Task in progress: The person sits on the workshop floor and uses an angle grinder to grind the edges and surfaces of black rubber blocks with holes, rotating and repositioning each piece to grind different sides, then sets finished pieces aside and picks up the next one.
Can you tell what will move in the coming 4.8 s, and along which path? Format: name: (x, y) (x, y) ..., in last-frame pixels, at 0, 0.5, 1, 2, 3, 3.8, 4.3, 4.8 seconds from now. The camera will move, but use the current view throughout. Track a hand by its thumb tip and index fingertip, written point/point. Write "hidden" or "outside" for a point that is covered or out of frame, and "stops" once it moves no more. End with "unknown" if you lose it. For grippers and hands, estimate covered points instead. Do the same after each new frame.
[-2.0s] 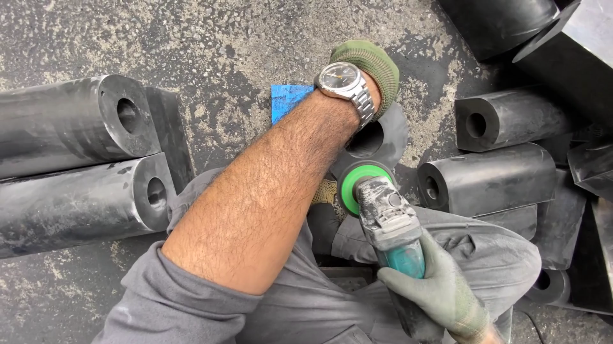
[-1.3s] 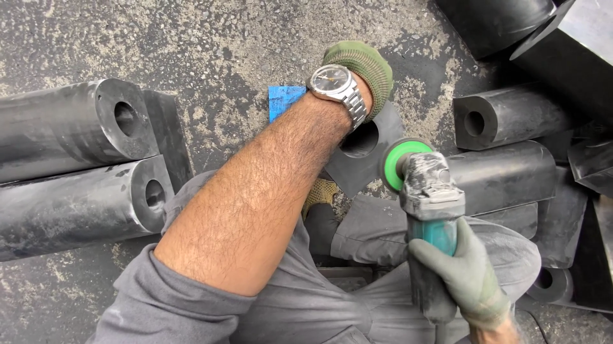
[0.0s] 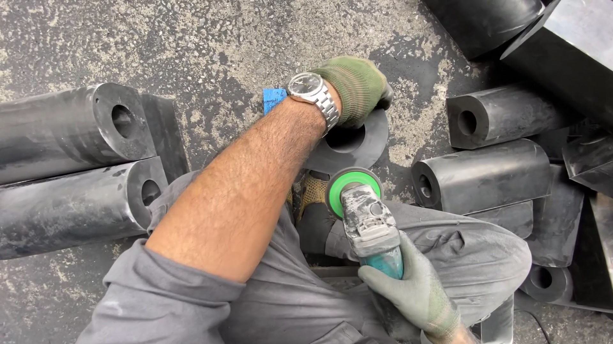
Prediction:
teal angle grinder with green disc: (375, 245) (389, 231) (398, 229) (404, 227) (411, 237) (362, 233) (390, 244) (391, 241)
left hand: (358, 110)/(381, 102) (342, 83)/(334, 75) (339, 86)/(335, 76) (348, 87)/(342, 79) (342, 81)/(343, 68) (330, 89)/(330, 74) (324, 107)/(321, 94) (340, 100)/(332, 88)
right hand: (365, 271)/(373, 232) (378, 247)/(383, 223) (385, 242)/(389, 221) (393, 241)/(395, 219) (397, 252)/(399, 225) (353, 258)/(359, 223) (382, 263)/(387, 231) (382, 260)/(386, 227)

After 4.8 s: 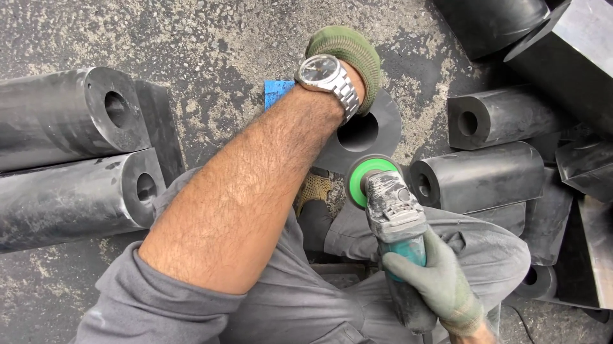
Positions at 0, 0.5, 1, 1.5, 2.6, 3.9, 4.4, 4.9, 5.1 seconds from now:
teal angle grinder with green disc: (398, 239) (444, 234) (390, 247) (403, 248) (407, 227) (416, 240) (424, 258) (380, 257) (386, 248)
black rubber block with hole: (358, 133) (359, 136) (359, 138) (359, 138) (360, 137) (358, 137) (354, 141) (347, 145) (345, 144)
left hand: (353, 96)/(344, 83) (361, 97)/(353, 78) (374, 84)/(382, 74) (361, 89)/(362, 78) (362, 84)/(360, 76) (357, 98)/(355, 83) (369, 103)/(359, 100) (374, 110)/(361, 103) (336, 87)/(337, 76)
right hand: (390, 258)/(393, 225) (437, 245)/(432, 224) (382, 265)/(383, 235) (398, 263)/(398, 236) (397, 243)/(397, 217) (407, 254)/(407, 230) (415, 275)/(417, 246) (372, 280)/(379, 235) (378, 271)/(380, 235)

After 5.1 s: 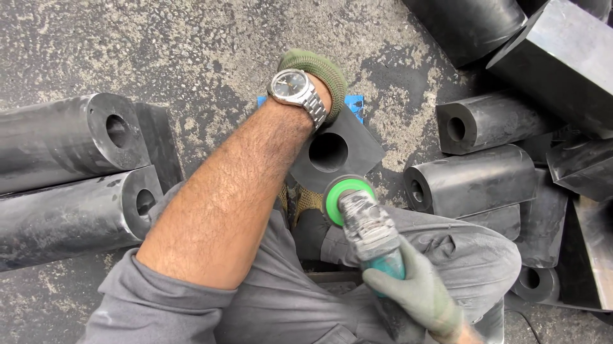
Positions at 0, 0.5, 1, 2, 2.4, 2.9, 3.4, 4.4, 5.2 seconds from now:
teal angle grinder with green disc: (377, 252) (376, 252) (386, 246) (389, 236) (395, 220) (401, 191) (454, 242) (455, 270) (413, 247)
black rubber block with hole: (333, 152) (334, 150) (336, 150) (337, 149) (331, 151) (333, 149) (336, 152) (337, 147) (252, 104)
left hand: (322, 99)/(323, 88) (325, 98)/(327, 91) (326, 98)/(328, 89) (322, 100)/(326, 92) (324, 91)/(327, 86) (331, 96)/(329, 87) (357, 83)/(345, 68) (357, 193)/(344, 163) (187, 79)/(186, 91)
right hand: (369, 276)/(372, 240) (372, 273)/(373, 230) (381, 264)/(378, 230) (382, 255)/(382, 224) (387, 235)/(386, 213) (391, 205)/(391, 190) (453, 244)/(437, 235) (459, 276)/(445, 255) (417, 256)/(400, 246)

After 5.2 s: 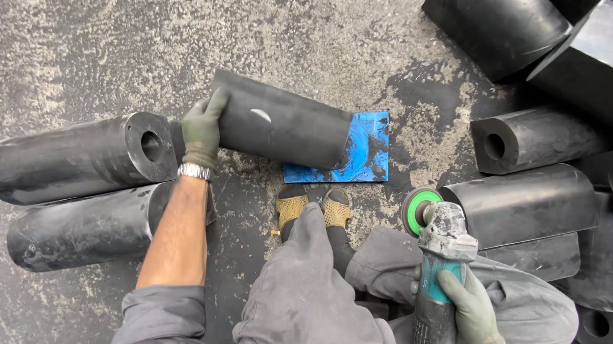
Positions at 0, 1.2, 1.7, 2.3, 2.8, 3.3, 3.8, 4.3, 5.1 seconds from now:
teal angle grinder with green disc: (442, 266) (288, 188) (290, 186) (333, 177) (358, 171) (363, 169) (398, 169) (478, 203) (472, 227)
black rubber block with hole: (283, 120) (337, 157) (340, 159) (345, 157) (340, 160) (337, 157) (331, 159) (331, 147) (313, 152)
left hand: (226, 98)/(225, 109) (299, 183)/(292, 161) (296, 177)/(290, 164) (308, 192)/(286, 168) (308, 193)/(284, 165) (306, 187)/(285, 164) (306, 186)/(284, 162) (372, 180)/(373, 167) (350, 189)/(355, 180)
right hand: (446, 274)/(429, 263) (271, 199)/(286, 181) (274, 196)/(287, 180) (319, 183)/(328, 176) (344, 177)/(350, 175) (350, 174)/(357, 169) (386, 170)/(389, 168) (485, 201)/(466, 193) (478, 229)/(457, 218)

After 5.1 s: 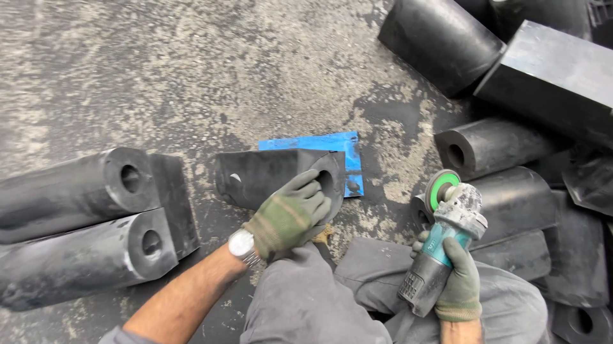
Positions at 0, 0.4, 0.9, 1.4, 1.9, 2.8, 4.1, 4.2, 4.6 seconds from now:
teal angle grinder with green disc: (446, 239) (432, 246) (430, 246) (428, 248) (417, 241) (267, 212) (320, 200) (315, 198) (264, 205)
black rubber block with hole: (280, 180) (222, 193) (217, 181) (215, 174) (317, 160) (329, 180) (317, 181) (317, 181) (326, 181)
left hand: (319, 215)/(322, 205) (272, 226)/(243, 196) (258, 187)/(228, 194) (223, 180)/(184, 182) (271, 172)/(268, 170) (280, 201)/(273, 192) (289, 207)/(267, 193) (289, 206)/(267, 193) (286, 204)/(272, 193)
right hand: (451, 242)/(432, 230) (436, 245)/(422, 234) (430, 246)/(421, 234) (430, 246)/(420, 234) (416, 248)/(406, 233) (253, 225)/(268, 204) (305, 201)/(314, 196) (303, 201)/(310, 196) (248, 213)/(264, 198)

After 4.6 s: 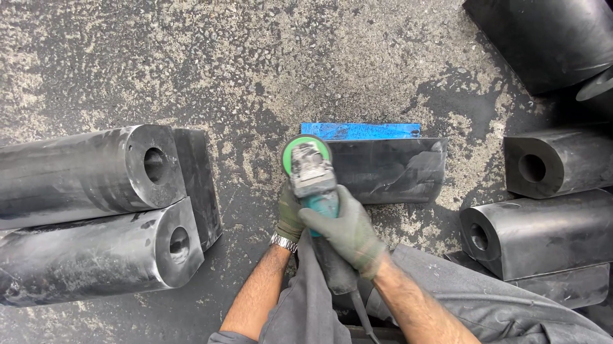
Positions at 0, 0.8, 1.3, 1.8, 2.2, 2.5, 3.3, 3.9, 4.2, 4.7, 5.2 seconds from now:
teal angle grinder with green disc: (319, 203) (295, 199) (353, 199) (334, 202) (428, 201) (387, 196) (538, 239) (551, 262) (559, 287) (535, 303) (531, 309)
black rubber block with hole: (372, 171) (372, 173) (375, 168) (374, 168) (366, 170) (367, 166) (361, 164) (415, 157) (436, 176) (444, 137) (438, 144)
left hand: (325, 192)/(308, 176) (291, 190)/(310, 184) (331, 195)/(307, 176) (331, 190)/(311, 174) (334, 197)/(306, 171) (335, 194)/(309, 170) (321, 169)/(308, 170) (398, 196)/(398, 182) (386, 187)/(408, 187) (388, 192)/(422, 158) (408, 196)/(410, 174)
right hand: (303, 212)/(317, 192) (279, 212)/(296, 195) (335, 204)/(342, 190) (320, 212)/(330, 193) (416, 201)/(415, 197) (377, 201)/(382, 190) (543, 236)/(519, 220) (563, 267)/(530, 235) (569, 295)/(540, 258) (532, 308)/(508, 277) (530, 318)/(501, 287)

